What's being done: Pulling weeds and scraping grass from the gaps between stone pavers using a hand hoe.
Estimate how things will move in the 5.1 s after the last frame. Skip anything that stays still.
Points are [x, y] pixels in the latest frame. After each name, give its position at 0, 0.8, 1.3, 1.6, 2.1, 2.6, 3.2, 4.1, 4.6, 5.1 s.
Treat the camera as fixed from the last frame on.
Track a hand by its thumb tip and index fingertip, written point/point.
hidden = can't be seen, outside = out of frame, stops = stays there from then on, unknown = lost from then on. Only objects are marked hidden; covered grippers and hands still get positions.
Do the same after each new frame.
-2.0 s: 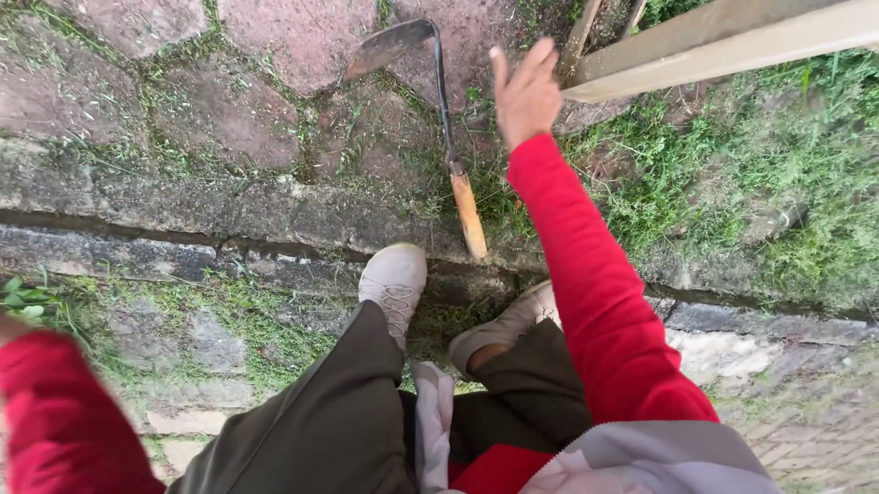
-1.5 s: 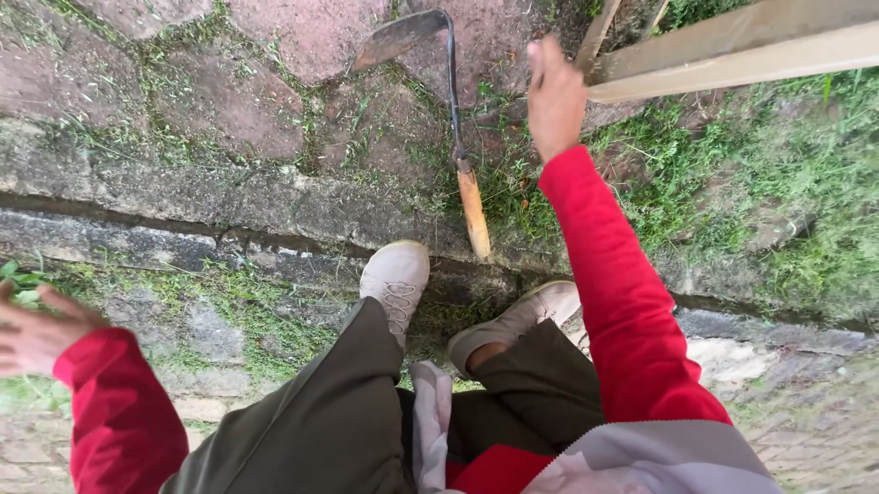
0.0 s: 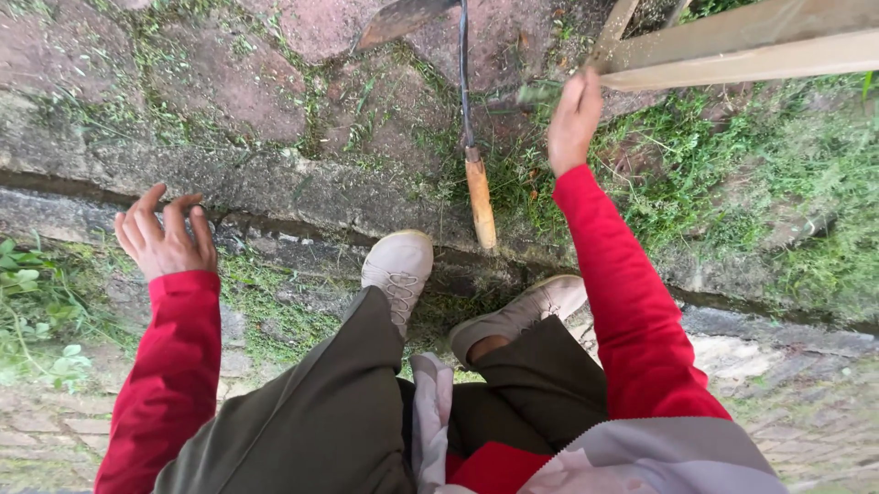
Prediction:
hand hoe with wooden handle: [467, 126] [467, 126] [461, 133] [415, 130] [295, 98] stops
left hand: [193, 212]/[194, 212] [352, 177]/[354, 168] [484, 170]/[473, 172] [441, 178]/[428, 175] [337, 135]/[324, 132] [326, 126]/[316, 130] [413, 94]/[384, 67] [415, 74]/[407, 73] [396, 86]/[401, 97] [369, 106]/[372, 115]
right hand: [576, 78]/[575, 68] [492, 123]/[504, 118] [508, 79]/[496, 82] [549, 98]/[545, 97] [552, 100]/[558, 101] [426, 86]/[451, 74] [509, 59]/[503, 64] [473, 138]/[478, 138] [441, 145]/[470, 142] [466, 144]/[496, 138]

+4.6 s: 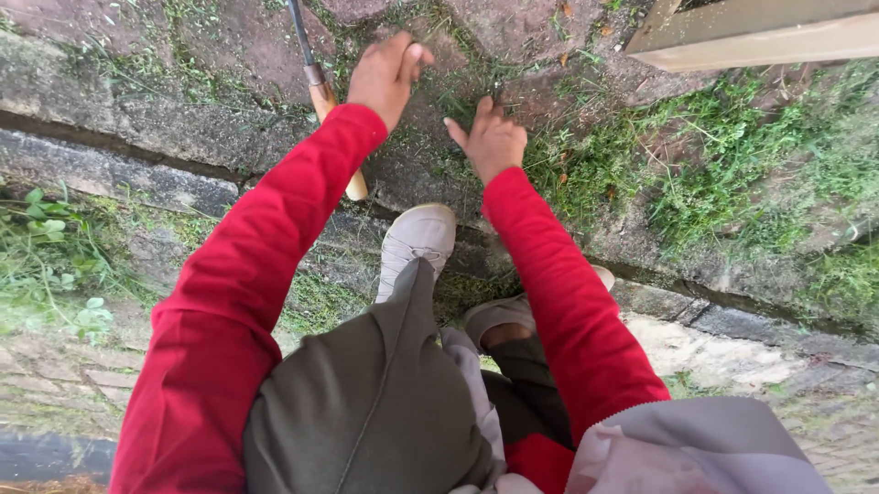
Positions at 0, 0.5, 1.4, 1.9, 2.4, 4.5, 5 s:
hand hoe with wooden handle: [308, 58] [308, 58] [308, 58] [308, 58] [303, 1] [792, 192] [776, 286]
clump of pulled weeds: hidden hidden [474, 122] [194, 142] hidden hidden hidden
left hand: [418, 45]/[423, 58] [388, 66]/[391, 77] [448, 99]/[438, 98] [206, 159]/[213, 159] outside unknown
right hand: [461, 116]/[492, 115] [488, 116]/[519, 112] [501, 106]/[493, 127] [355, 158]/[366, 129] [336, 118]/[346, 88] [768, 218]/[771, 212] [761, 321]/[757, 317]

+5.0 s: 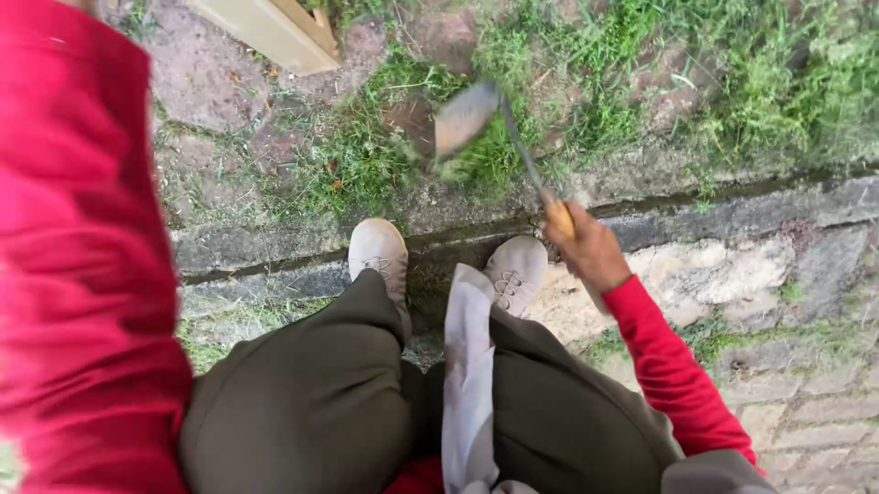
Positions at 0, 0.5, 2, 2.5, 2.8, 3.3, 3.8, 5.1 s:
hand hoe with wooden handle: [536, 181] [554, 174] [802, 404] [833, 414] outside outside outside [851, 141]
right hand: [544, 221]/[560, 219] [551, 213]/[572, 202] [791, 404]/[772, 402] [822, 416]/[804, 417] [838, 489]/[822, 491] outside outside [847, 173]/[840, 185]

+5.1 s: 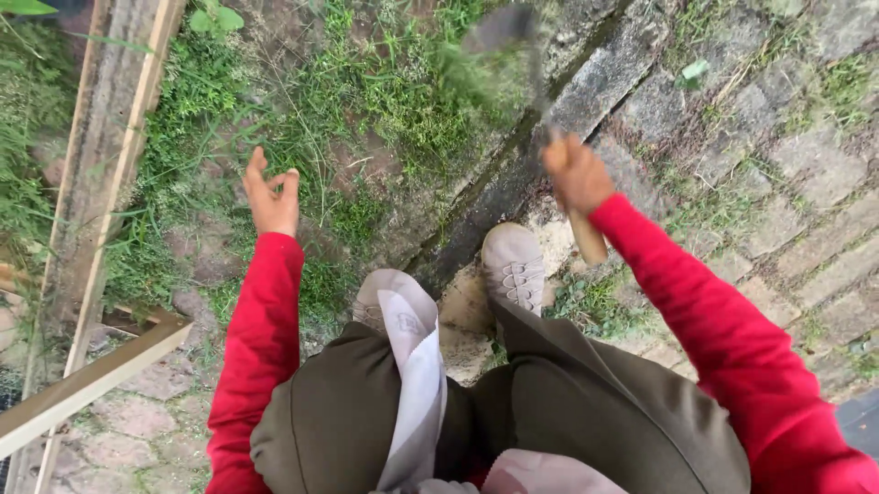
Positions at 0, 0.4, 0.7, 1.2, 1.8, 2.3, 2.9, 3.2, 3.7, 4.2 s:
hand hoe with wooden handle: [541, 107] [517, 131] [570, 78] [548, 48] outside outside [431, 13] [468, 26] [697, 59] outside
left hand: [293, 172]/[255, 147] [305, 174]/[284, 150] [306, 181]/[291, 161] [297, 185]/[288, 167] [294, 228]/[292, 217] [294, 329]/[294, 313] [282, 291]/[284, 275] [274, 295]/[276, 284] [219, 185]/[220, 178] [142, 142]/[156, 124]
right hand: [549, 147]/[566, 146] [525, 167]/[536, 164] [568, 119]/[574, 125] [540, 93]/[555, 99] outside outside [439, 60]/[452, 62] [480, 85]/[503, 79] [652, 131]/[671, 138] outside

